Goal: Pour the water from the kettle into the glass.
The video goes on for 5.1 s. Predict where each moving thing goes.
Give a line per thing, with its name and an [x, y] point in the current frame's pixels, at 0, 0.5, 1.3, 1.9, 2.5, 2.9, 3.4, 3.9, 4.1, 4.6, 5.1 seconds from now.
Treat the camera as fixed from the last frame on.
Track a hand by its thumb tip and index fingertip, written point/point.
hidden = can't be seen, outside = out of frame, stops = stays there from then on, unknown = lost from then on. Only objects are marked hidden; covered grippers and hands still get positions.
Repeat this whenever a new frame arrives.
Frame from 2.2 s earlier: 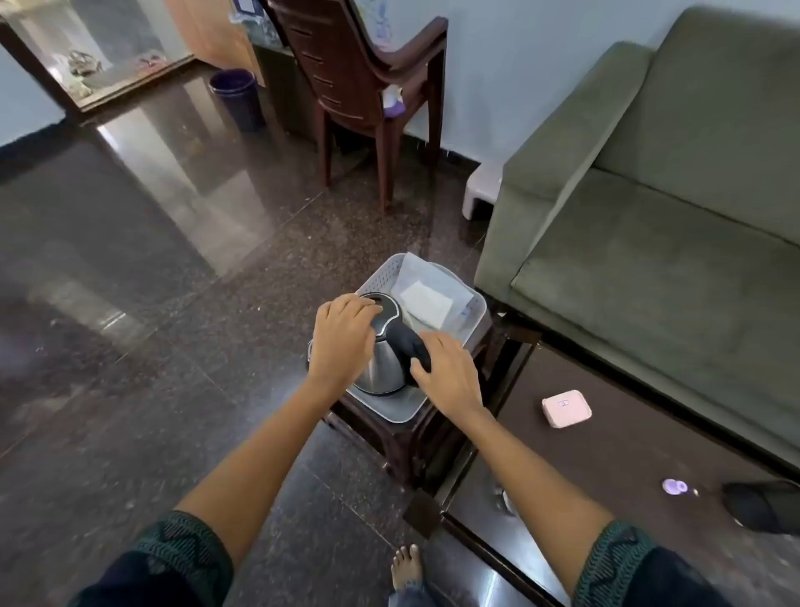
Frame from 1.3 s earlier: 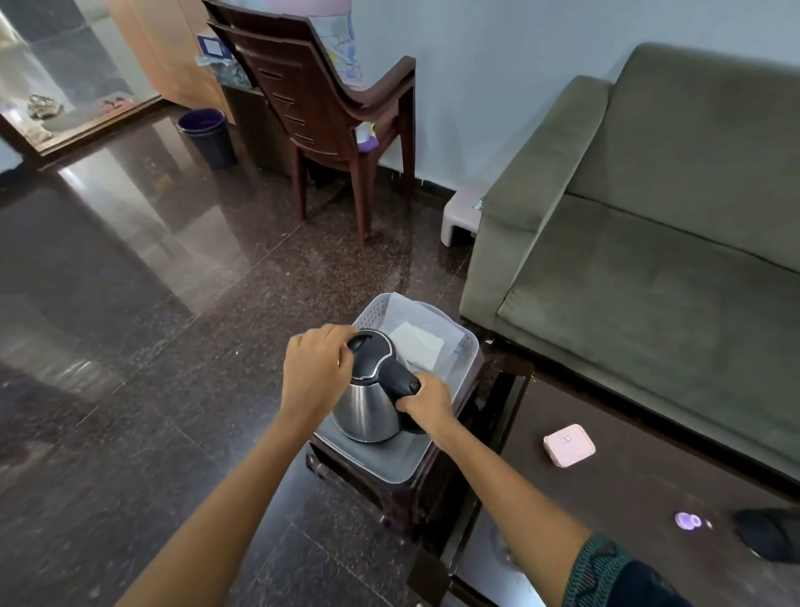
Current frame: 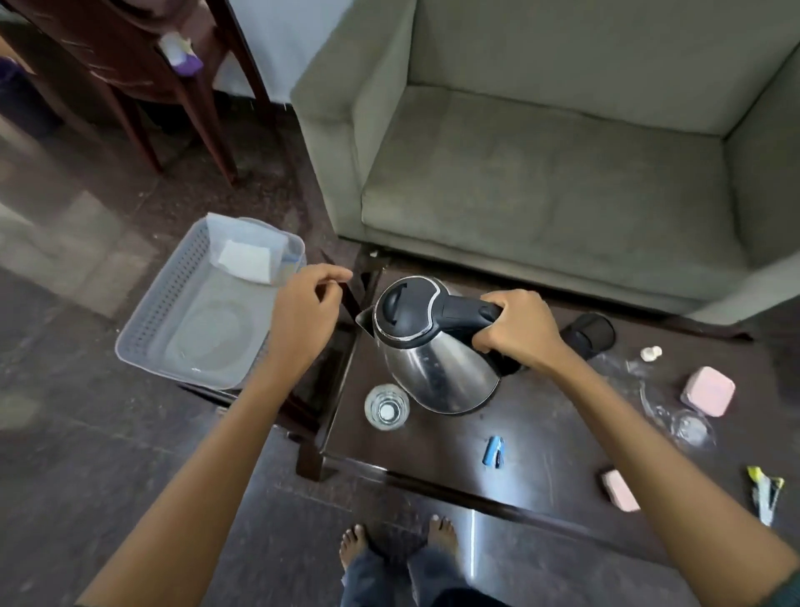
steel electric kettle with black handle: [434, 348] [459, 401] [460, 408] [460, 405] [458, 408] stops
left hand: [328, 284]/[350, 273] [360, 381]/[372, 366] [396, 433]/[376, 376] [395, 429]/[377, 375] stops
right hand: [481, 345]/[488, 334] [484, 394]/[498, 385] [440, 404]/[473, 386] [438, 397]/[469, 381] [435, 399]/[463, 383] [435, 400]/[463, 383] stops

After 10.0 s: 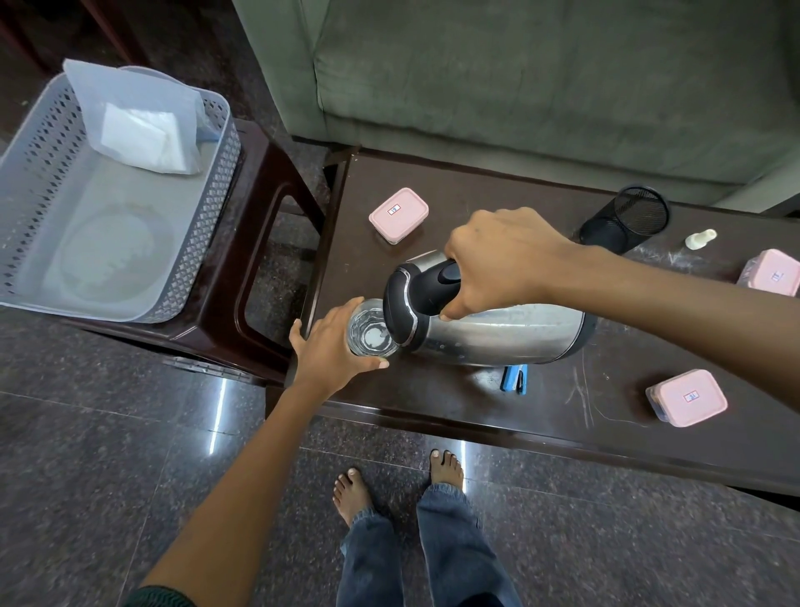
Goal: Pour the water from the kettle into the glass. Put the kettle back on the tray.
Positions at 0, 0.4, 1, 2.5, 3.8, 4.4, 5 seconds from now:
steel electric kettle with black handle: [486, 315] [486, 315] [486, 316] [484, 313] [474, 298] [231, 206] [105, 231]
left hand: [389, 358]/[361, 295] [389, 357]/[359, 296] [389, 358]/[362, 297] [388, 356]/[364, 295] [358, 310]/[338, 262] outside outside
right hand: [438, 308]/[475, 270] [438, 309]/[471, 269] [439, 309]/[465, 269] [435, 307]/[469, 268] [547, 266]/[605, 245] [69, 45]/[151, 11] outside

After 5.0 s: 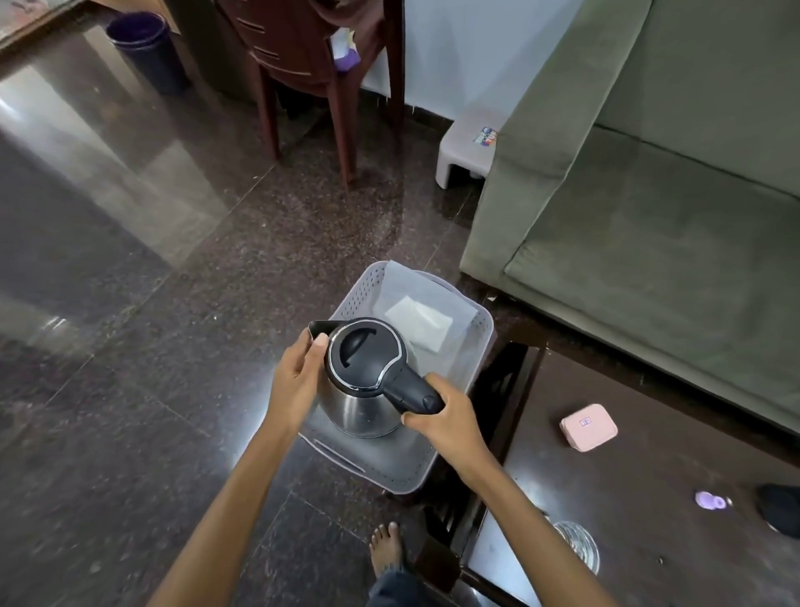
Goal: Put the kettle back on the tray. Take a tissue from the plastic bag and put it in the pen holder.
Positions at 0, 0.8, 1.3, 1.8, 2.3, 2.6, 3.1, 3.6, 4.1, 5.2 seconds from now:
clear plastic zip bag with tissues: [422, 314] [422, 314] [427, 299] [682, 430] [733, 535] [695, 526] [713, 550] [727, 553] [710, 547] [708, 561]
left hand: [326, 335]/[335, 330] [353, 314]/[358, 299] [371, 309]/[386, 291] [705, 450]/[679, 425] [772, 548]/[732, 526] [704, 519]/[689, 503] [670, 508]/[633, 468] [748, 565]/[742, 555] [689, 539]/[700, 551] [682, 557]/[703, 514]
right hand: [405, 419]/[420, 408] [460, 314]/[474, 295] [462, 315]/[457, 326] [722, 498]/[746, 522] [779, 554]/[746, 530] [714, 542]/[699, 528] outside/[790, 574] [764, 552]/[727, 547] [763, 580]/[745, 554] [771, 582]/[755, 562]

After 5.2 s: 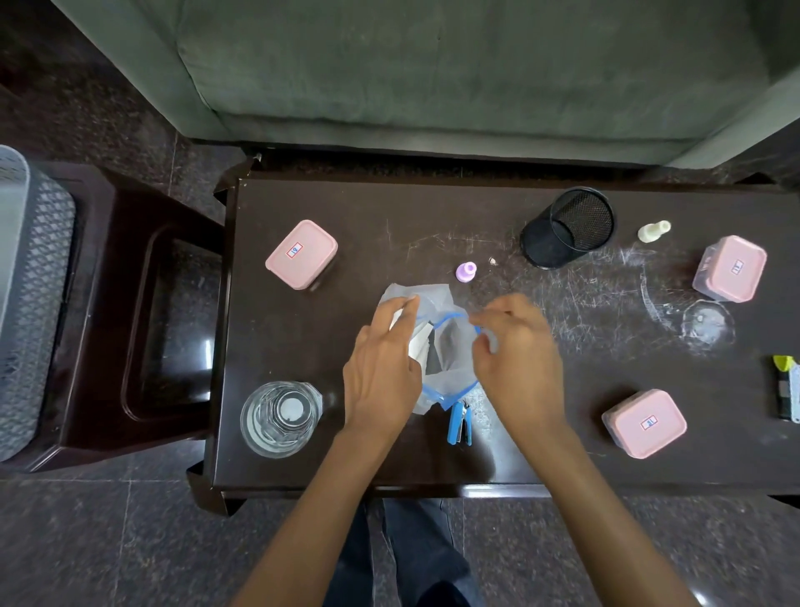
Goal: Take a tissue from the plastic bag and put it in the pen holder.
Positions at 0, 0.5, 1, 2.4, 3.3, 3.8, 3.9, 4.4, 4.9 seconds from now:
clear plastic zip bag with tissues: [431, 344] [411, 334] [418, 323] [392, 335] [395, 335] [404, 335] [405, 335] [397, 334] [397, 334]
white paper tissue: hidden hidden hidden [422, 334] [511, 359] [504, 340] [519, 345] [512, 352] [521, 304]
left hand: [398, 356]/[410, 293] [420, 361]/[418, 302] [369, 339]/[349, 332] [385, 333]/[363, 304] [396, 333]/[369, 306] [403, 326]/[365, 303] [421, 329]/[366, 303] [436, 315]/[428, 303] [496, 280]/[507, 287]
right hand: [483, 332]/[468, 318] [433, 345]/[430, 352] [446, 310]/[435, 322] [456, 335]/[449, 331] [476, 314]/[482, 322] [495, 314]/[492, 315] [511, 312]/[505, 316] [521, 349]/[522, 322] [538, 307]/[560, 295]

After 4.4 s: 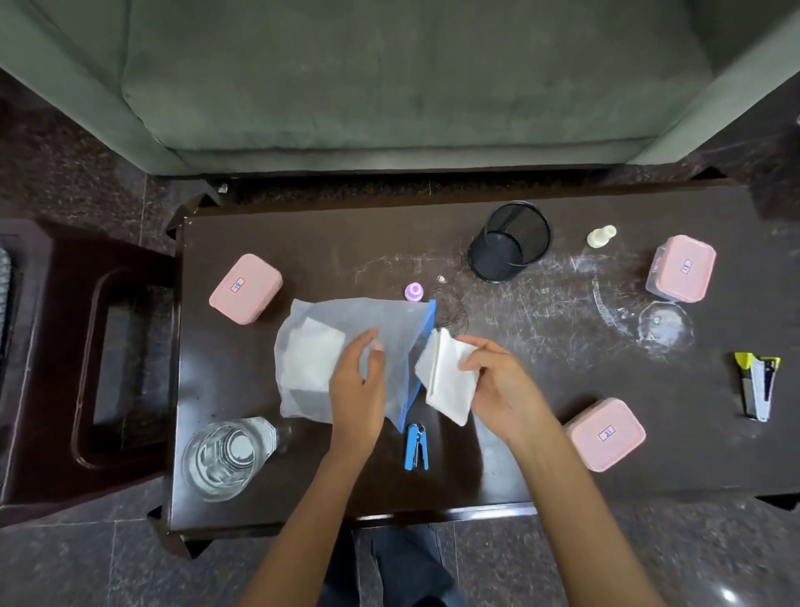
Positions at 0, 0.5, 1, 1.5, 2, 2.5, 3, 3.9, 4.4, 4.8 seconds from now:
white paper tissue: [449, 375] [442, 329] [406, 297] [467, 312] [496, 303] [485, 306] [479, 310] [501, 305] [537, 276] [556, 220]
left hand: [372, 343]/[368, 329] [416, 307]/[427, 314] [387, 287]/[399, 284] [433, 273]/[424, 263] [487, 279]/[489, 274] [468, 293]/[478, 286] [455, 292]/[453, 287] [482, 277]/[500, 260] [460, 288]/[469, 276] [447, 263]/[459, 255]
right hand: [459, 371]/[456, 344] [462, 330]/[476, 320] [446, 339]/[443, 331] [478, 284]/[482, 300] [494, 285]/[490, 274] [490, 292]/[495, 285] [497, 292]/[500, 287] [511, 305]/[486, 262] [598, 257]/[577, 235] [615, 177]/[588, 168]

